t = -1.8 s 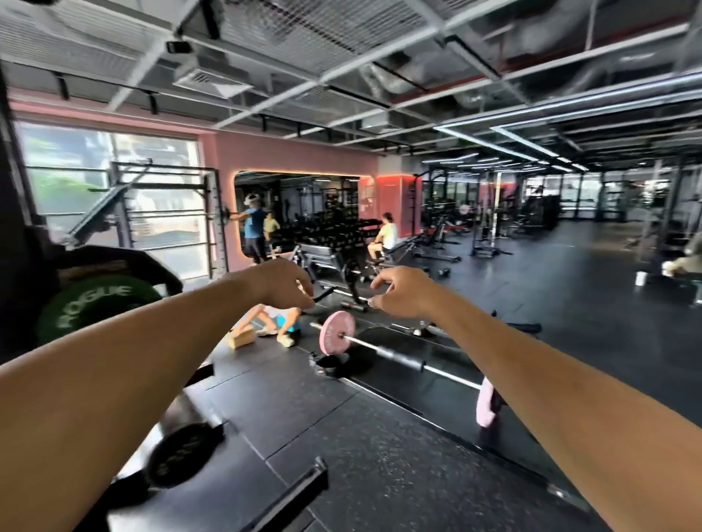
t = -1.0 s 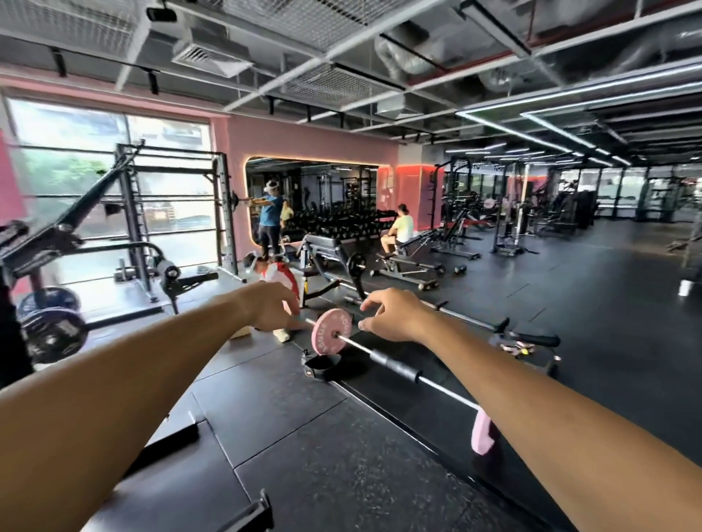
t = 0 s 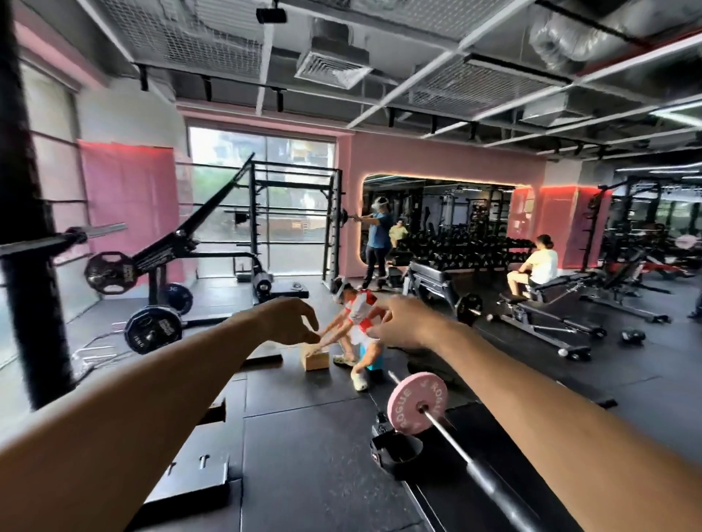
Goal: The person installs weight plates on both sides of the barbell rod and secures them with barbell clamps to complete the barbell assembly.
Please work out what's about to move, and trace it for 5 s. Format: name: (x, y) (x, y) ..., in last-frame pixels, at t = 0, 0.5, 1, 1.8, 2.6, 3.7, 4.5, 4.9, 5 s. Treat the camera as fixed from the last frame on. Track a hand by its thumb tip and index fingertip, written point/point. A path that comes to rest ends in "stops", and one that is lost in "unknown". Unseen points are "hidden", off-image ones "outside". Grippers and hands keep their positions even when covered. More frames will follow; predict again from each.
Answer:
left hand: (317, 339)/(314, 333) (301, 295)/(297, 292) (305, 264)/(301, 263) (251, 244)/(249, 244) (208, 231)/(204, 231) (119, 227)/(113, 227) (20, 233)/(13, 233) outside outside
right hand: (368, 331)/(364, 319) (329, 288)/(327, 282) (325, 260)/(323, 256) (271, 242)/(267, 240) (220, 229)/(216, 228) (126, 227)/(122, 225) (29, 230)/(25, 229) outside outside

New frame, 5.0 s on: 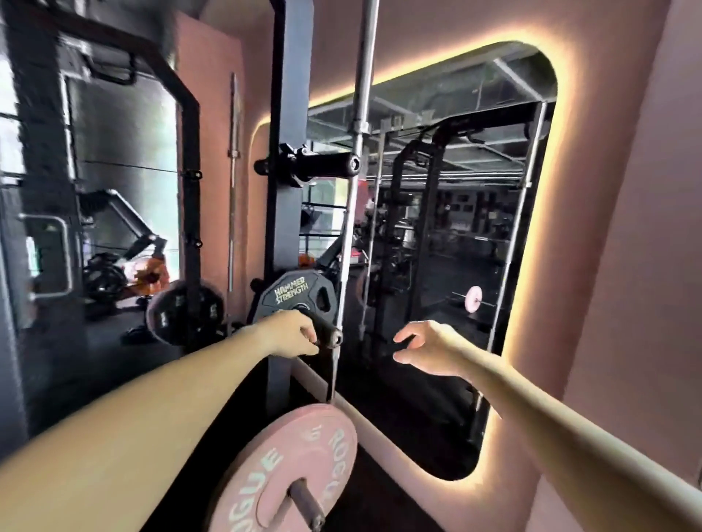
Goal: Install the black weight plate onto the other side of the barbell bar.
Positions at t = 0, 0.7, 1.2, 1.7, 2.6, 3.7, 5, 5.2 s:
black Hammer Strength 5 kg weight plate: (295, 309) (296, 312) (298, 316) (313, 322) (350, 349) (321, 455) hidden hidden
left hand: (316, 351)/(315, 346) (267, 323)/(246, 298) (267, 327)/(257, 310) (292, 298)/(281, 317) (329, 313)/(316, 352) (247, 428)/(210, 530) unknown
right hand: (396, 357)/(392, 344) (306, 290)/(307, 263) (296, 286)/(307, 271) (331, 288)/(327, 290) (372, 312)/(372, 334) (340, 361)/(348, 397) unknown

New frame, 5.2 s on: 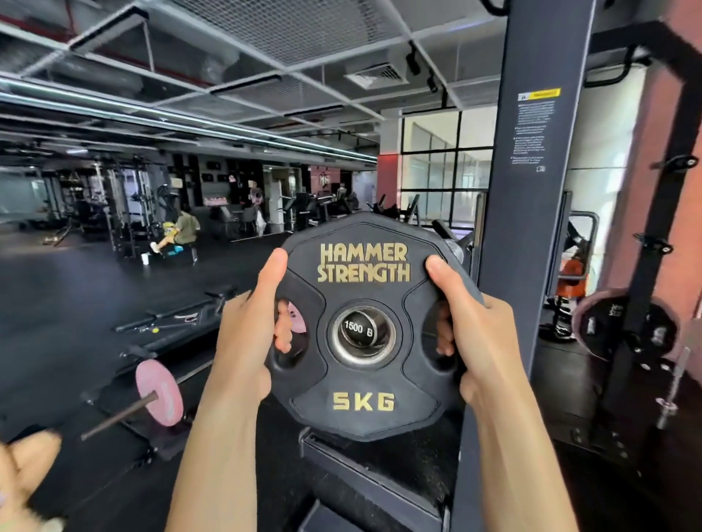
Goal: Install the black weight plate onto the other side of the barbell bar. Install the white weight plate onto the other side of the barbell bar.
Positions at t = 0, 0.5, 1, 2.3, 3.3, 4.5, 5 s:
black Hammer Strength 5 kg weight plate: (363, 328) (365, 328) (385, 315) (439, 263) (447, 260) stops
left hand: (285, 251)/(288, 321) (288, 255)/(289, 310) (314, 247)/(316, 296) (403, 222)/(397, 252) (403, 234)/(391, 247) outside outside
right hand: (428, 263)/(448, 312) (418, 282)/(439, 333) (422, 271)/(450, 329) (464, 228)/(493, 258) (513, 293)/(525, 290) outside outside

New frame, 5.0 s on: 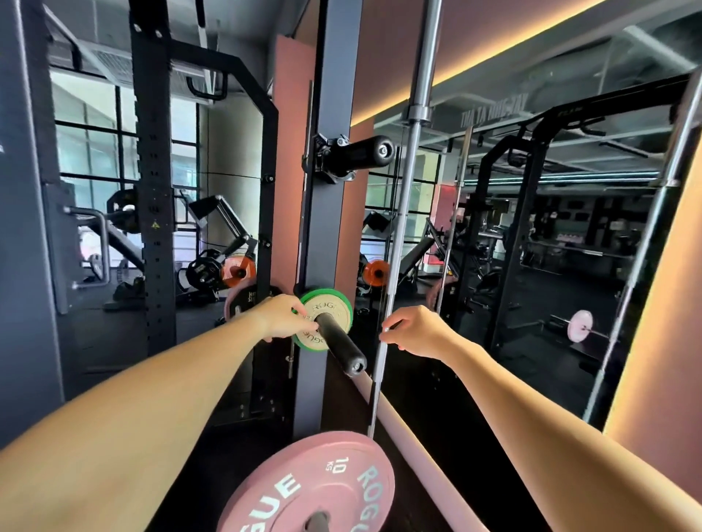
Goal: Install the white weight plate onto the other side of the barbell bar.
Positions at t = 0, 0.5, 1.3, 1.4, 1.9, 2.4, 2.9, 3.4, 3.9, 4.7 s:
small white Rogue weight plate: (326, 321) (322, 323) (324, 327) (327, 333) (335, 351) (329, 363) (36, 428) hidden hidden hidden
left hand: (315, 326)/(306, 316) (309, 310)/(309, 307) (305, 325)/(303, 307) (309, 326)/(307, 310) (330, 339)/(325, 339) (318, 352)/(320, 352) outside unknown
right hand: (381, 336)/(381, 330) (349, 314)/(350, 302) (342, 307)/(341, 314) (347, 312)/(345, 317) (362, 340)/(361, 334) (367, 351)/(362, 346) (62, 407)/(32, 398) unknown

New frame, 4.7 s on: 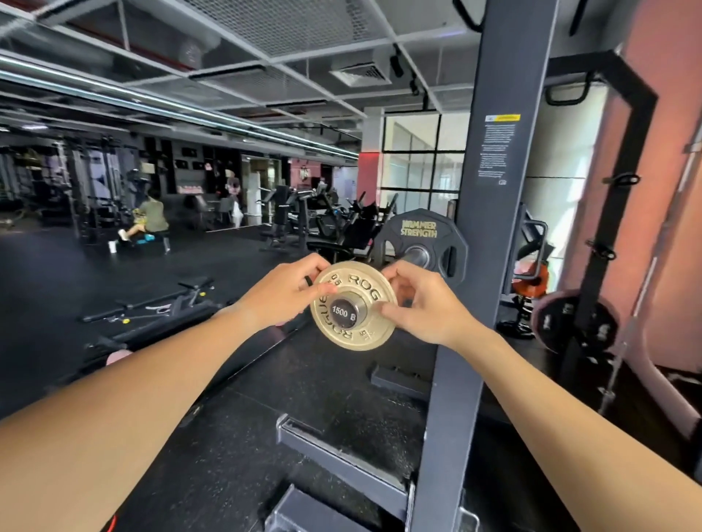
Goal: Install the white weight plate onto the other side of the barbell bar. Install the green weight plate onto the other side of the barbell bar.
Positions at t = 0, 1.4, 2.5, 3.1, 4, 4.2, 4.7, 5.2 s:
small white Rogue weight plate: (353, 306) (414, 259) (415, 251) stops
left hand: (339, 286)/(336, 281) (405, 246)/(396, 240) (484, 275)/(475, 273) (668, 363)/(654, 361) outside outside outside outside
right hand: (377, 307)/(376, 288) (430, 259)/(441, 246) (554, 327)/(556, 322) outside outside outside outside outside

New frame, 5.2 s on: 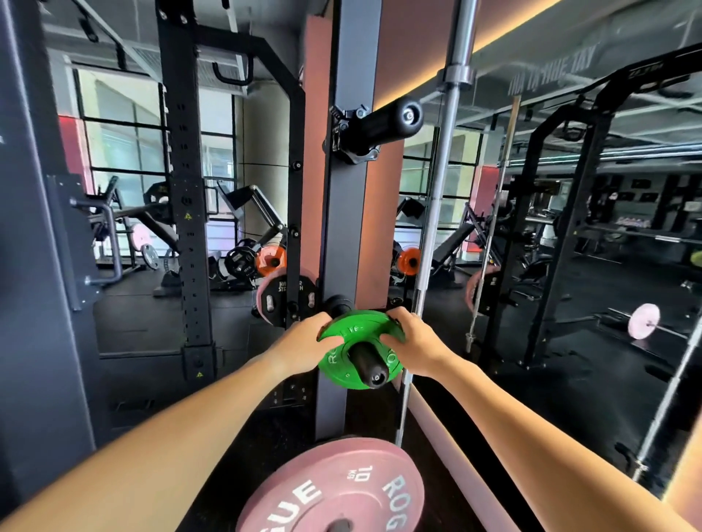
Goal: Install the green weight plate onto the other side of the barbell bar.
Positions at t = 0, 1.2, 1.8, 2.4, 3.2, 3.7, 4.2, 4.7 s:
small green Rogue weight plate: (362, 350) outside hidden hidden outside outside outside outside
left hand: (342, 341)/(332, 343) outside unknown
right hand: (385, 339)/(387, 321) outside unknown

